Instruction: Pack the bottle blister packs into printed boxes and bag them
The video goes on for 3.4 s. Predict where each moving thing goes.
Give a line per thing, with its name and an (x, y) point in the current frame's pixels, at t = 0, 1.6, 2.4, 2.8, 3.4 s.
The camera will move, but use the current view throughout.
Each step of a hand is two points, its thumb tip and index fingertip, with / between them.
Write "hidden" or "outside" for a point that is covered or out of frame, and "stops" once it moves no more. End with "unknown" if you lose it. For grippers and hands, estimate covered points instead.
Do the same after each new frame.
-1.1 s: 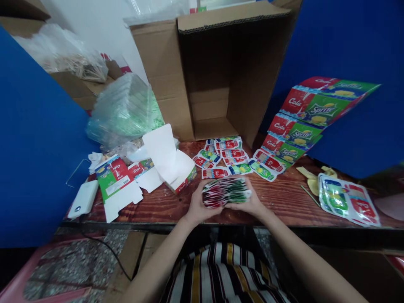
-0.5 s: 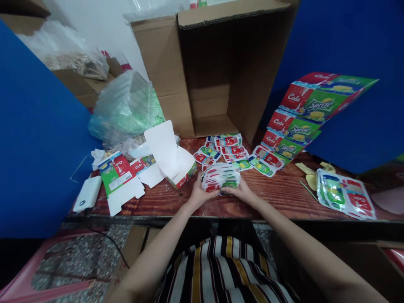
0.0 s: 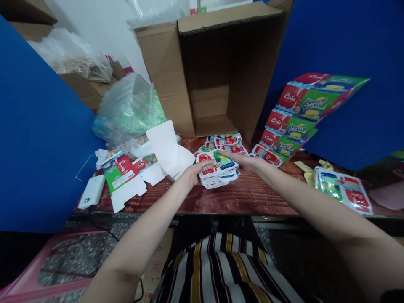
stack of red and green bottle blister packs: (217, 167) (211, 165) (207, 166) (203, 165) (194, 154)
left hand: (216, 162)/(217, 165) (205, 157)/(211, 161) (201, 157)/(208, 162) (197, 157)/(204, 162) (189, 149)/(191, 147)
right hand: (218, 151)/(217, 162) (213, 142)/(214, 159) (209, 144)/(208, 160) (206, 144)/(205, 162) (198, 137)/(196, 149)

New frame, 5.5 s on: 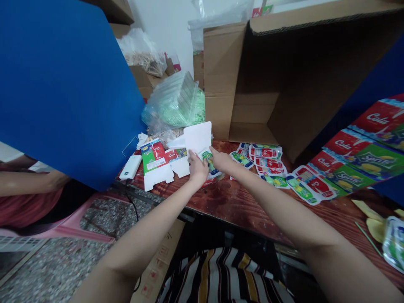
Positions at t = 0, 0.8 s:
left hand: (206, 160)/(193, 152) (198, 166)/(195, 160)
right hand: (209, 158)/(211, 148) (215, 165)/(218, 162)

